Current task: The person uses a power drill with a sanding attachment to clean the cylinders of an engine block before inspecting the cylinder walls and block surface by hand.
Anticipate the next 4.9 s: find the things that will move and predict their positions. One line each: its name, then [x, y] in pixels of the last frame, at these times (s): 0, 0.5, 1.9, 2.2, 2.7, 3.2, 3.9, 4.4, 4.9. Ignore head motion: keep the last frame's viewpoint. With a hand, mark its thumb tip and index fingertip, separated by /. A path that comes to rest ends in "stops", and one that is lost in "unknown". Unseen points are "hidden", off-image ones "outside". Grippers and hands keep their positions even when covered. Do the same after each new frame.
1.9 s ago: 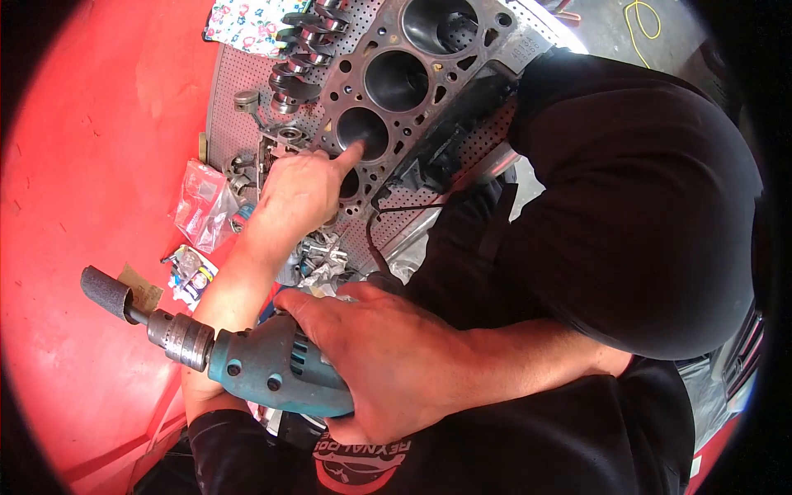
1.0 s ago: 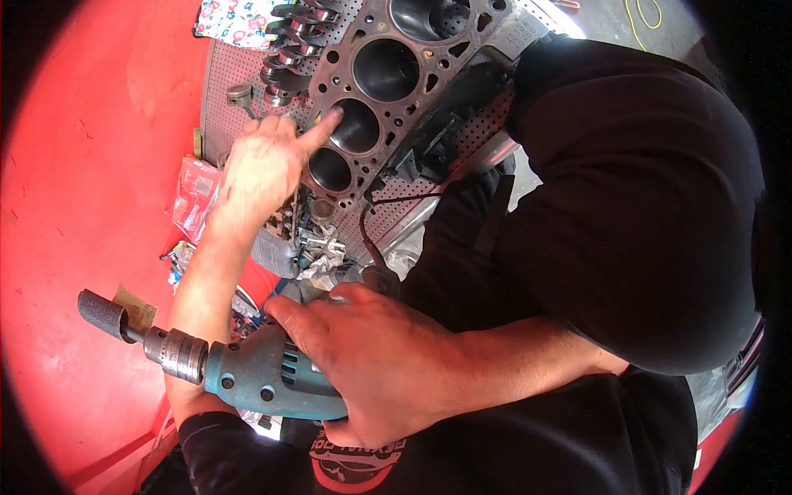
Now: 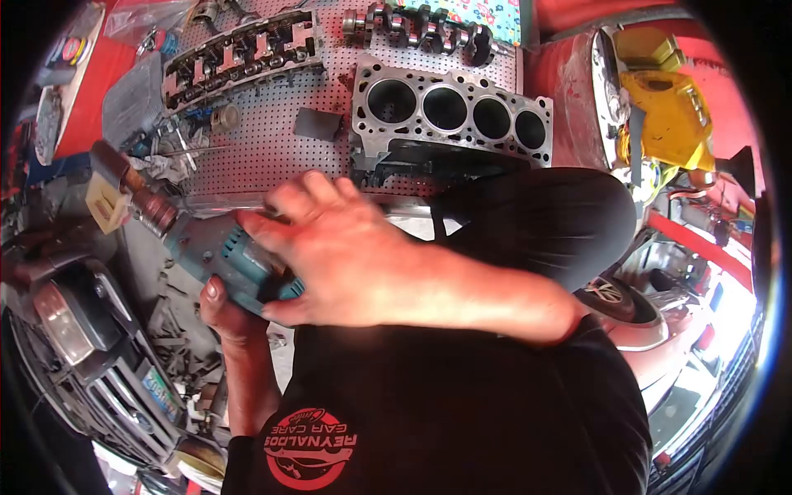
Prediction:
teal power drill with sanding attachment: [235, 260] [224, 307] [224, 285] [224, 274] [220, 276] [221, 275] [221, 274] [221, 270] [223, 277]
left hand: [207, 284]/[238, 219] [196, 328]/[217, 270] [194, 298]/[220, 250] [193, 286]/[221, 238] [191, 287]/[218, 240] [191, 286]/[219, 240] [192, 284]/[219, 242] [191, 279]/[216, 237] [195, 285]/[219, 247]
right hand: [285, 307]/[261, 218] [449, 97]/[460, 72] [475, 75]/[446, 100] [474, 58]/[433, 81] [478, 51]/[443, 91] [494, 64]/[454, 68] [505, 54]/[454, 55] [417, 162]/[438, 116] [443, 161]/[447, 120]

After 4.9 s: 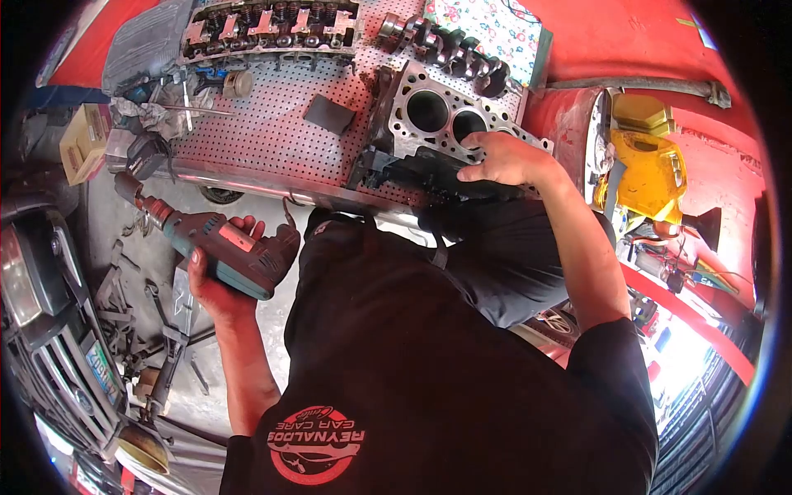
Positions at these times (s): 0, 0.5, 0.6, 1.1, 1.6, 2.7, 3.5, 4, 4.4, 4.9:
teal power drill with sanding attachment: [224, 249] [232, 240] [233, 239] [230, 245] [229, 252] [240, 231] [246, 220] [214, 262] [226, 230] [259, 171]
left hand: [191, 252]/[223, 214] [200, 242]/[232, 205] [201, 239]/[233, 203] [197, 247]/[228, 211] [197, 254]/[230, 218] [208, 236]/[242, 196] [222, 225]/[253, 192] [194, 272]/[212, 230] [200, 236]/[234, 199] [227, 156]/[272, 139]
right hand: [465, 177]/[470, 141] [476, 115]/[470, 114] [482, 115]/[472, 114] [451, 178]/[458, 140] [468, 185]/[463, 142] [473, 139]/[473, 134] [469, 151]/[468, 149] [470, 146]/[472, 144] [491, 144]/[473, 140] [477, 121]/[477, 121]

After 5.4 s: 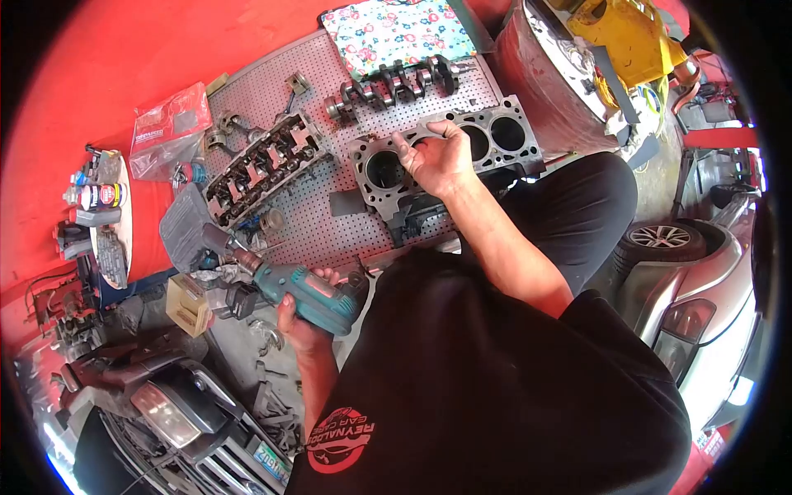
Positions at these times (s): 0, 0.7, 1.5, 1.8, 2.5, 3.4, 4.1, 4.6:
teal power drill with sanding attachment: [306, 293] [306, 298] [321, 255] [379, 231] [450, 239] [446, 240] [450, 229] [436, 178]
left hand: [283, 297]/[307, 267] [283, 301]/[307, 270] [309, 261]/[319, 233] [311, 243]/[297, 203] [396, 151]/[416, 152] [393, 141]/[417, 145] [384, 168]/[422, 151] [327, 212]/[313, 213]
right hand: [433, 122]/[406, 124] [427, 123]/[408, 125] [340, 308]/[321, 226] [413, 279]/[377, 210] [468, 281]/[447, 217] [466, 278]/[449, 228] [470, 265]/[446, 198] [458, 202]/[425, 173]

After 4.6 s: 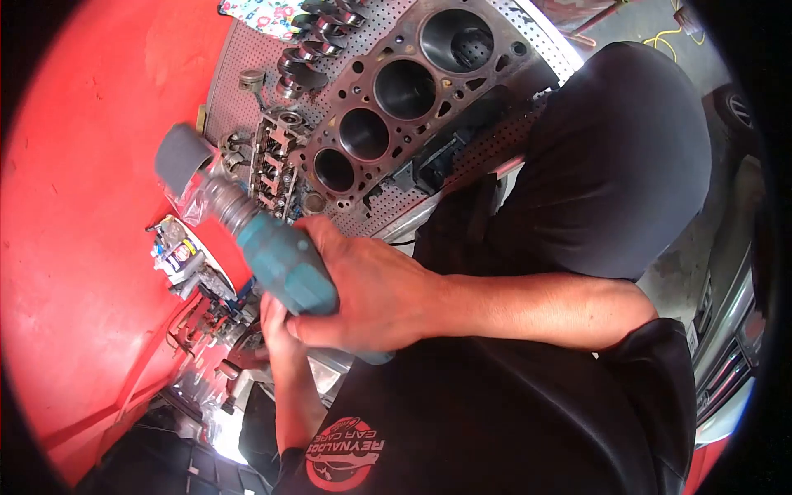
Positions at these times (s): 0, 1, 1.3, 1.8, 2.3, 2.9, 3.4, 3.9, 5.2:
teal power drill with sanding attachment: [297, 272] [243, 283] [257, 257] [266, 233] [269, 232] [271, 236] [267, 234] [260, 234] [259, 231]
left hand: [272, 288]/[284, 262] [277, 386]/[277, 336] [280, 352]/[275, 321] [284, 321]/[275, 293] [289, 320]/[279, 289] [289, 325]/[281, 293] [287, 327]/[278, 291] [276, 329]/[266, 295] [277, 328]/[266, 292]
right hand: [306, 324]/[308, 237] [249, 310]/[244, 291] [277, 255]/[267, 284] [288, 216]/[267, 249] [294, 214]/[273, 248] [296, 221]/[277, 254] [291, 225]/[276, 257] [282, 222]/[267, 258] [283, 221]/[264, 258]

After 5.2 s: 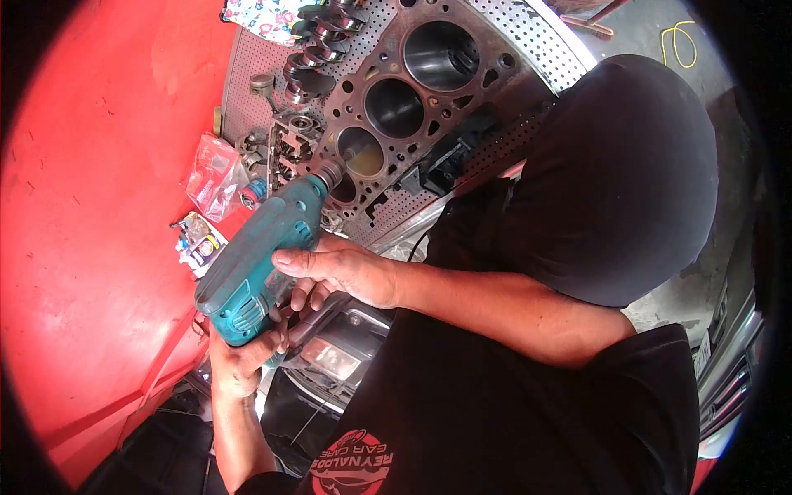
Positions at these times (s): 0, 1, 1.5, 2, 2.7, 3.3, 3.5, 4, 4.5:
teal power drill with sanding attachment: [260, 257] [269, 251] [273, 252] [286, 234] [274, 250] [291, 233] [272, 257] [294, 222] [317, 196]
left hand: [278, 339]/[270, 307] [289, 330]/[281, 300] [290, 328]/[284, 301] [295, 313]/[293, 291] [287, 327]/[281, 295] [303, 313]/[300, 282] [286, 334]/[286, 314] [303, 298]/[306, 288] [320, 261]/[326, 255]
right hand: [275, 255]/[267, 279] [288, 242]/[276, 265] [291, 244]/[280, 266] [304, 223]/[287, 247] [293, 241]/[280, 265] [316, 212]/[294, 240] [296, 242]/[282, 269] [317, 209]/[299, 243] [333, 188]/[314, 229]

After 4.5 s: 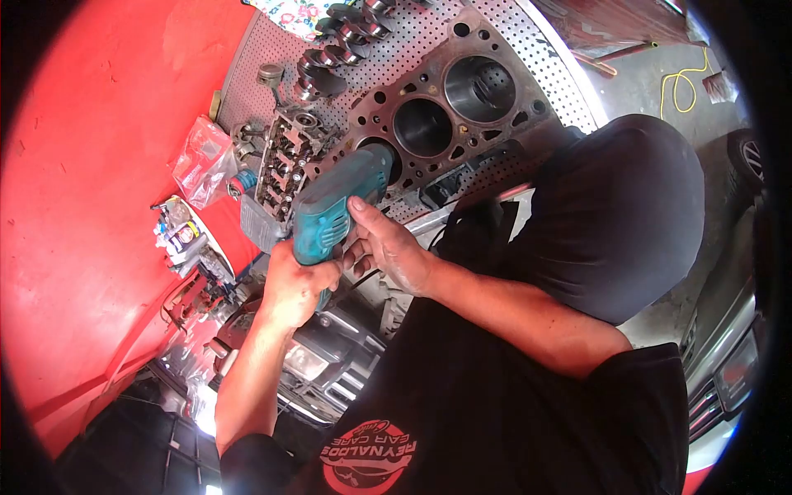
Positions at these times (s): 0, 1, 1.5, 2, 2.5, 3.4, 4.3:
teal power drill with sanding attachment: [337, 200] [331, 206] [287, 260] [288, 258] [301, 242] [317, 224] [342, 191]
left hand: [333, 265]/[338, 260] [325, 271]/[325, 268] [287, 329]/[286, 307] [289, 327]/[290, 311] [297, 315]/[299, 301] [315, 293]/[317, 285] [340, 255]/[344, 239]
right hand: [357, 195]/[326, 233] [350, 208]/[332, 227] [317, 255]/[308, 264] [318, 249]/[307, 263] [328, 231]/[317, 249] [347, 207]/[319, 241] [345, 205]/[331, 223]

